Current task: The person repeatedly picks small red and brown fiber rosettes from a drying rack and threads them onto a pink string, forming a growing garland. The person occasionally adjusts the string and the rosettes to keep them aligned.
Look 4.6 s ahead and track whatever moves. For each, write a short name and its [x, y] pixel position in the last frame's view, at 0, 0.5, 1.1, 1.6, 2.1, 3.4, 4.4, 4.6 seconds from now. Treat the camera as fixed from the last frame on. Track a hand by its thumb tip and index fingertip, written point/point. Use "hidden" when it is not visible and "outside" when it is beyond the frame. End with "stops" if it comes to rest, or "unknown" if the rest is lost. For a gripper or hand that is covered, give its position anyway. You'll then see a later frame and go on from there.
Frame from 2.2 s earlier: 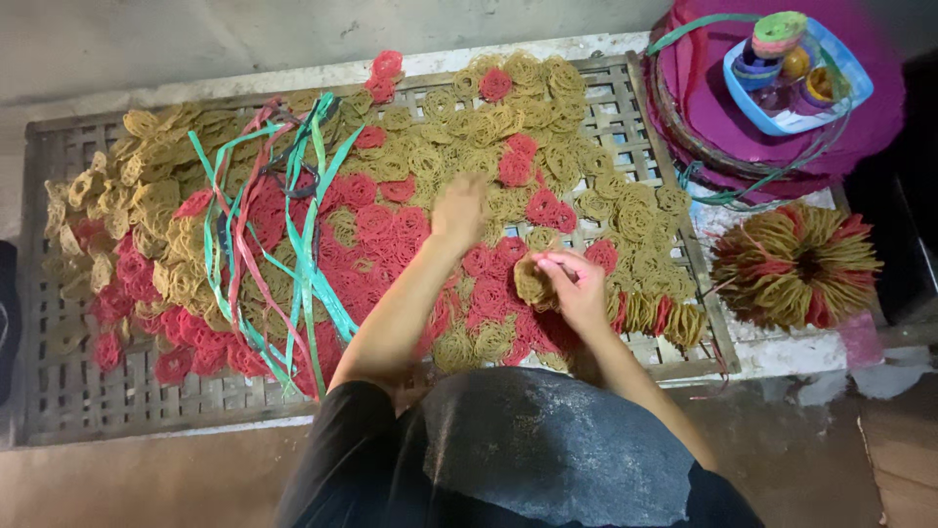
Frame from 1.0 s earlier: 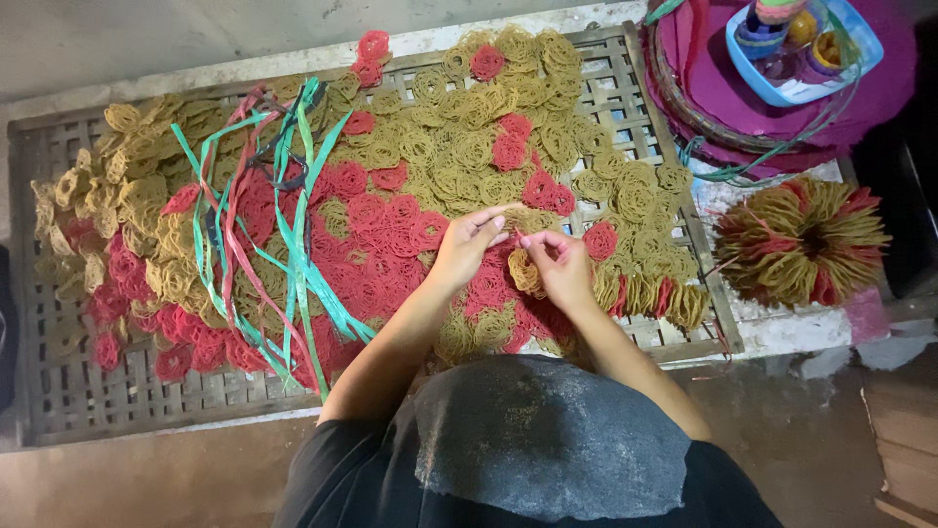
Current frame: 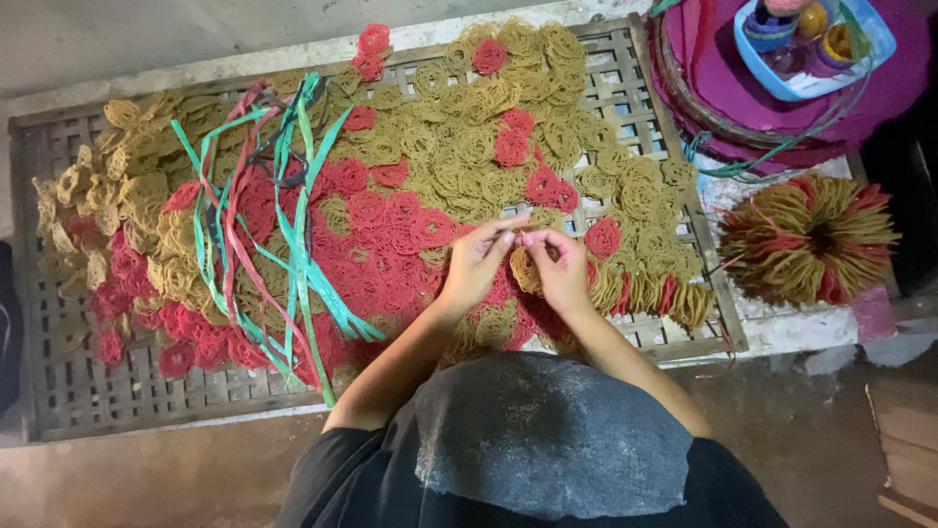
red and brown rosette garland: [616, 290] [617, 291] [621, 291] [618, 289] [626, 290] [617, 290] [637, 290] [631, 290]
brown fiber rosette: [514, 224] [532, 264] hidden hidden hidden hidden hidden hidden
brown fiber rosette: hidden hidden [494, 180] [507, 198] [536, 256] hidden hidden hidden
red fiber rosette: hidden hidden hidden hidden hidden [507, 228] [548, 249] [533, 264]
left hand: [511, 237]/[526, 218] [531, 240]/[543, 230] [506, 175]/[502, 171] [499, 218]/[508, 199] [532, 239]/[541, 233] [496, 228]/[512, 210] [483, 249]/[474, 216] [483, 233]/[473, 214]
right hand: [528, 238]/[520, 239] [538, 249]/[538, 233] [541, 244]/[538, 243] [524, 232]/[521, 234] [552, 241]/[549, 226] [517, 246]/[518, 246] [562, 236]/[555, 233] [545, 247]/[540, 244]

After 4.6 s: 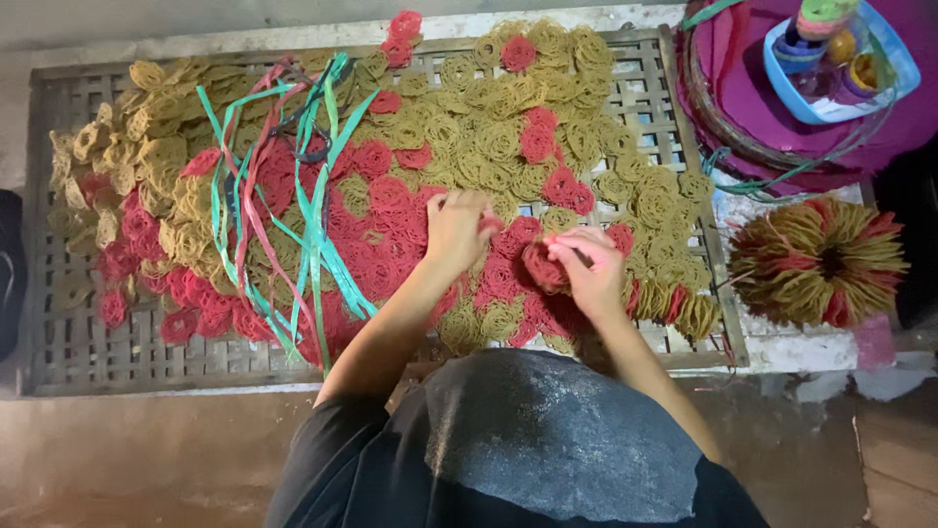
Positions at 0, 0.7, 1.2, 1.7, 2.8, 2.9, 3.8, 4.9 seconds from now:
red and brown rosette garland: [638, 298] [624, 296] [623, 296] [583, 285] [587, 268] [585, 266] [607, 255] [614, 238]
red fiber rosette: [487, 224] [517, 219] [519, 220] [505, 245] hidden hidden hidden hidden
left hand: [493, 229]/[485, 210] [509, 219]/[523, 200] [511, 225]/[524, 204] [488, 233]/[501, 226] [463, 153]/[464, 148] [448, 152]/[451, 147] [622, 200]/[641, 199] [472, 176]/[485, 166]
right hand: [555, 247]/[551, 244] [527, 243]/[530, 240] [529, 240]/[532, 240] [648, 259]/[660, 245] [727, 366]/[726, 359] [737, 360]/[736, 357] [613, 210]/[601, 197] [861, 253]/[864, 258]

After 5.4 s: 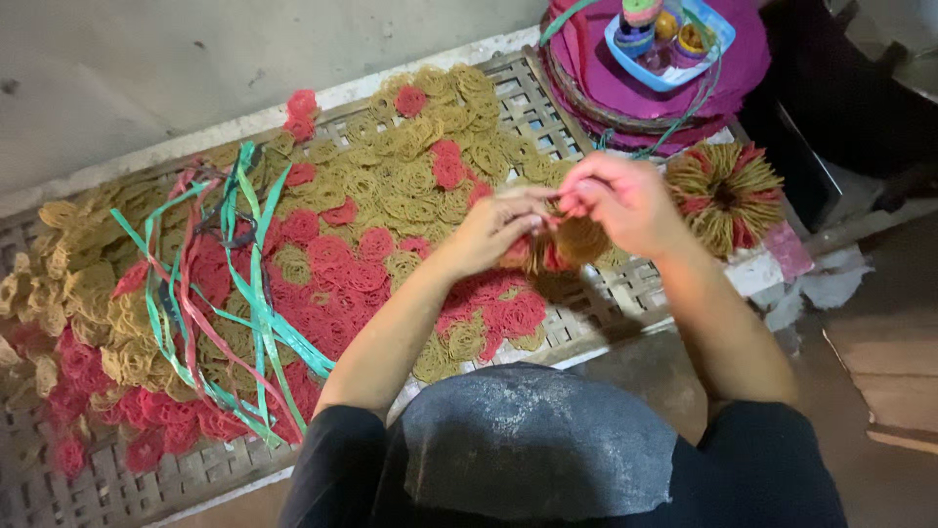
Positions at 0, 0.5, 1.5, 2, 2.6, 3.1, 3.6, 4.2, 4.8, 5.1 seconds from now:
red and brown rosette garland: [560, 246] [499, 287] [475, 279] [487, 271] [503, 275] [507, 292] [505, 293] [506, 286] [501, 284] [492, 271]
left hand: [537, 221]/[547, 224] [519, 241]/[529, 236] [488, 229]/[498, 224] [459, 235]/[469, 228] [454, 248]/[459, 238] [503, 246]/[511, 246] [511, 241]/[514, 238] [498, 249]/[500, 239] [488, 230]/[493, 224] [445, 235]/[448, 221]
right hand: [579, 186]/[567, 192] [544, 250]/[536, 231] [510, 243]/[498, 241] [516, 274]/[507, 278] [567, 249]/[556, 263] [537, 229]/[528, 246] [521, 239]/[517, 229] [519, 229]/[523, 217] [523, 249]/[530, 246] [545, 267]/[550, 262]

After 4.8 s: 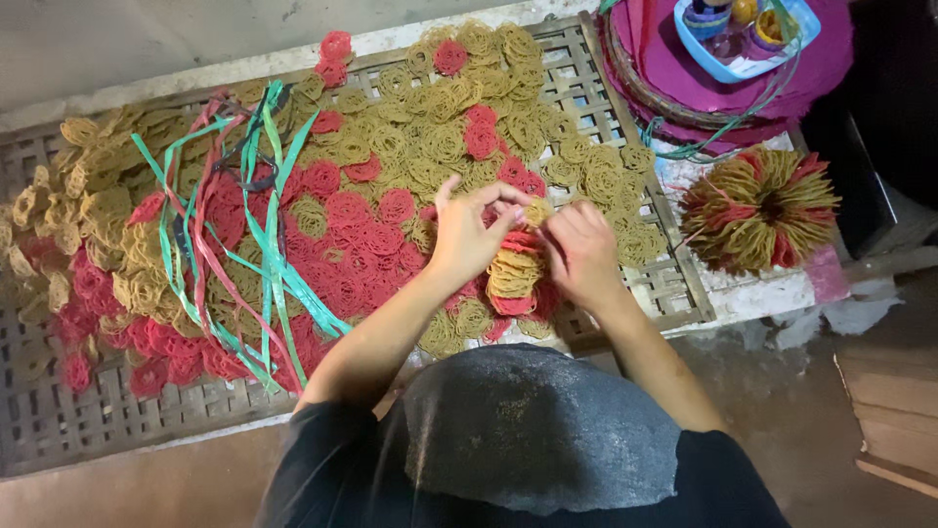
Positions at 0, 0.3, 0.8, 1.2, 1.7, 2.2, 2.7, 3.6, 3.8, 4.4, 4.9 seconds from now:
red and brown rosette garland: [517, 271] [509, 255] [501, 250] [522, 232] [622, 273] [773, 196] [756, 196] stops
pink plastic string: [234, 290] [234, 290] [234, 290] [234, 290] [234, 290] [234, 290] [234, 290] [234, 290] [228, 257] [268, 268] [239, 290]
left hand: [512, 212]/[518, 207] [466, 209]/[471, 195] [446, 197]/[495, 232] [463, 185]/[514, 210] [489, 166]/[507, 167] [433, 217]/[453, 214] [405, 276]/[410, 258] [273, 314]/[260, 302] [250, 301]/[233, 286] [297, 246]/[304, 244] [288, 272]/[314, 275]
right hand: [544, 237]/[552, 235] [564, 257]/[569, 253] [551, 254]/[566, 206] [569, 244]/[588, 211] [722, 257]/[633, 241] [691, 208]/[765, 178] [515, 294]/[527, 261] [289, 245]/[287, 234] [276, 263]/[292, 253] [344, 314]/[354, 316] [322, 333]/[326, 330]

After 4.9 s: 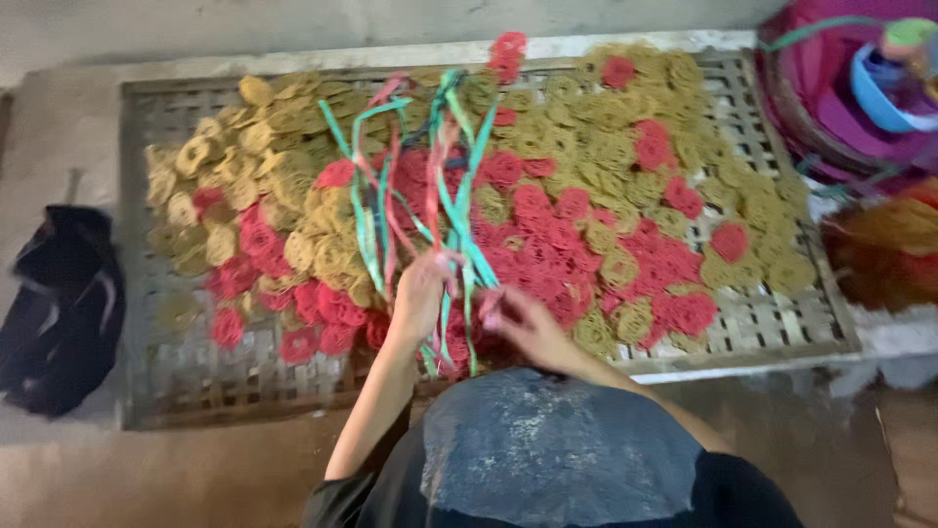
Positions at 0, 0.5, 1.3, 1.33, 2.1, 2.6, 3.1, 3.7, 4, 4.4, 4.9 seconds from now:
pink plastic string: [447, 264] [537, 275] [556, 281] [557, 280] [561, 272] [546, 266] [710, 148] [422, 259] [578, 318] [722, 344] outside
thin pink plastic strip: hidden hidden hidden hidden hidden hidden [163, 348] [386, 75] stops
left hand: [444, 255]/[465, 261] [518, 305]/[513, 313] [540, 282]/[537, 276] [540, 280]/[537, 275] [533, 272]/[531, 275] [509, 267]/[512, 265] outside [444, 248]/[446, 253] [537, 254]/[525, 218] [644, 261]/[642, 262] [694, 275]/[688, 241]
right hand: [484, 319]/[484, 316] [516, 291]/[524, 284] [533, 290]/[541, 288] [536, 289]/[544, 287] [557, 261]/[547, 262] [552, 252]/[552, 254] [894, 67]/[884, 63] [444, 202]/[401, 177] [553, 194]/[552, 223] [671, 266]/[658, 262] outside

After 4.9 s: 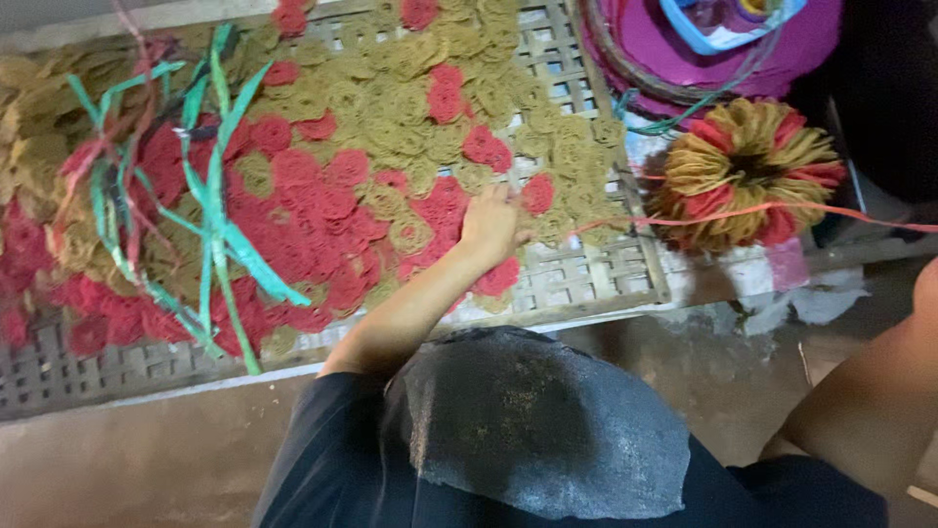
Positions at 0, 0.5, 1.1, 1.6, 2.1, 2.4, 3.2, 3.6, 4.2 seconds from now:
pink plastic string: [762, 208] [647, 251] [650, 252] [651, 252] [650, 252] [647, 254] [643, 285] [641, 281] [633, 281]
brown fiber rosette: hidden [525, 227] [529, 224] [531, 224] [533, 227] [545, 243] [561, 263] [556, 266] hidden
left hand: [532, 232]/[522, 197] [521, 221]/[525, 203] [516, 219]/[527, 203] [523, 220]/[533, 200] [526, 224]/[541, 207] [538, 238]/[546, 229] [569, 219]/[576, 195] [539, 203]/[546, 192] [539, 226]/[558, 210]
right hand: [883, 185]/[858, 180] [553, 238]/[555, 235] [553, 235]/[555, 235] [553, 232]/[559, 230] [553, 230]/[554, 225] [548, 244]/[558, 231] [590, 225]/[583, 230] [563, 242]/[564, 244] [550, 237]/[558, 237]

